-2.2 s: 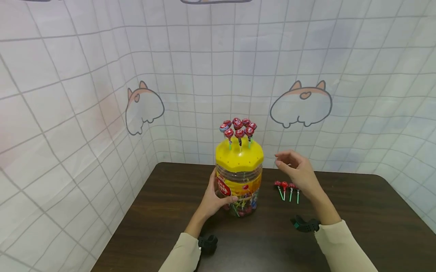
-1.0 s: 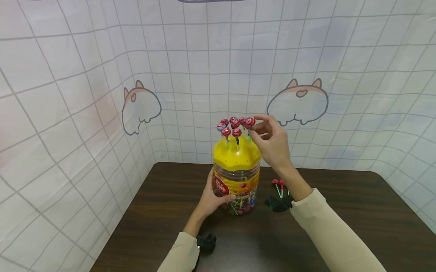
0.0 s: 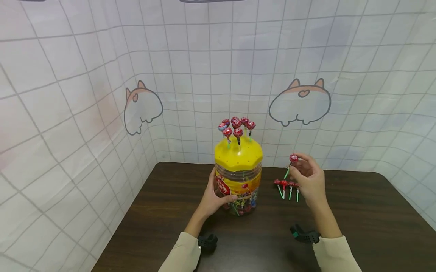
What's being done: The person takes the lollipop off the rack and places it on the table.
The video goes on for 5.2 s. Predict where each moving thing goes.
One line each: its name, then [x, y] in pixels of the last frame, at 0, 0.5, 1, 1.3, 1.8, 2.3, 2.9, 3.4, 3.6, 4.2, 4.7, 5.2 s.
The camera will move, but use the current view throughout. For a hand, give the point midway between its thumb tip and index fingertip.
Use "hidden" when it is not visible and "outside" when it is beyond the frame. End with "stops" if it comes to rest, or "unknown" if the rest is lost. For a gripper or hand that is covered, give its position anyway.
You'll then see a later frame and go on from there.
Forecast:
red lollipop with green stick: [292, 162] [311, 166] [314, 174] [312, 182] [309, 187] [308, 187] [307, 187] stops
right hand: [287, 158] [305, 162] [306, 171] [305, 178] [303, 184] [301, 183] [301, 184] [300, 186] [300, 186] [298, 168] [262, 141] [249, 128]

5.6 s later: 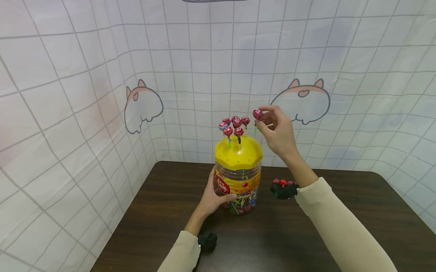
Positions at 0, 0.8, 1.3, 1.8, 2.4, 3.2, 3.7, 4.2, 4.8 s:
red lollipop with green stick: [257, 117] [293, 148] [304, 168] [312, 175] [314, 185] [312, 187] [312, 188] stops
right hand: [255, 117] [289, 145] [299, 164] [306, 171] [308, 181] [306, 185] stops

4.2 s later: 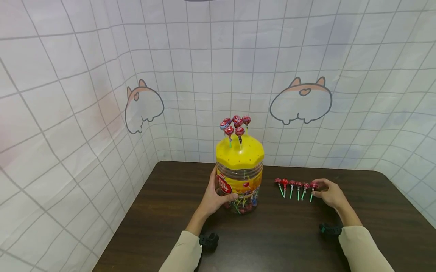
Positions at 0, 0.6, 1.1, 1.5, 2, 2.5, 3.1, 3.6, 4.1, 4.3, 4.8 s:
red lollipop with yellow stick: [240, 134] [240, 134] [240, 134] [240, 134] [240, 134] [240, 133] [259, 127] [282, 152] [288, 170] [288, 175] [284, 188]
right hand: [308, 186] [308, 186] [297, 163] [267, 145] [240, 136] [239, 134] [257, 127] [278, 150] [284, 167] [284, 171] [280, 185]

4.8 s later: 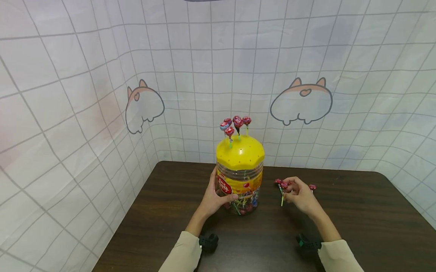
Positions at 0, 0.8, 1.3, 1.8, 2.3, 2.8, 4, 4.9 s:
red lollipop with yellow stick: [284, 188] [284, 196] [283, 197] stops
red lollipop with yellow stick: [247, 123] [247, 123] [247, 123] [247, 123] [247, 123] [247, 123] [257, 108] [286, 159]
right hand: [280, 185] [279, 193] [279, 195] [280, 197] [280, 191] [268, 154] [254, 109] [281, 157]

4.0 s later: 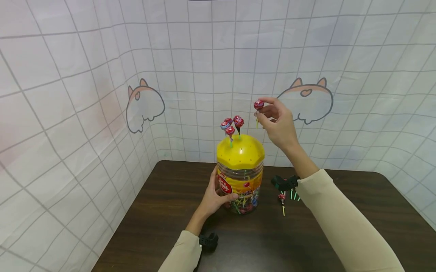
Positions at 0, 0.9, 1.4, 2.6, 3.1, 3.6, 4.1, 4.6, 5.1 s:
red lollipop with yellow stick: [258, 108] [286, 159] [295, 179] [292, 197] [292, 198] [290, 200] [292, 204] stops
right hand: [255, 109] [282, 157] [289, 177] [286, 195] [286, 197] [285, 198] [287, 194] [279, 165] [253, 135]

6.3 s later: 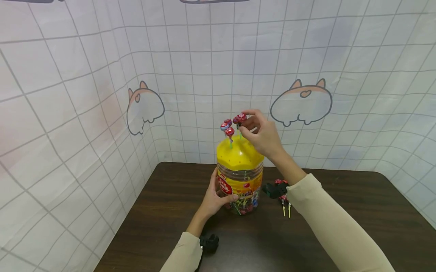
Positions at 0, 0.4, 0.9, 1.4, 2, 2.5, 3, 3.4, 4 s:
red lollipop with green stick: [240, 122] [255, 126] [278, 151] [290, 171] [297, 180] [297, 189] [298, 198] [298, 200] [298, 202]
right hand: [240, 121] [252, 126] [274, 150] [285, 169] [291, 177] [292, 186] [292, 194] [293, 198] [293, 200]

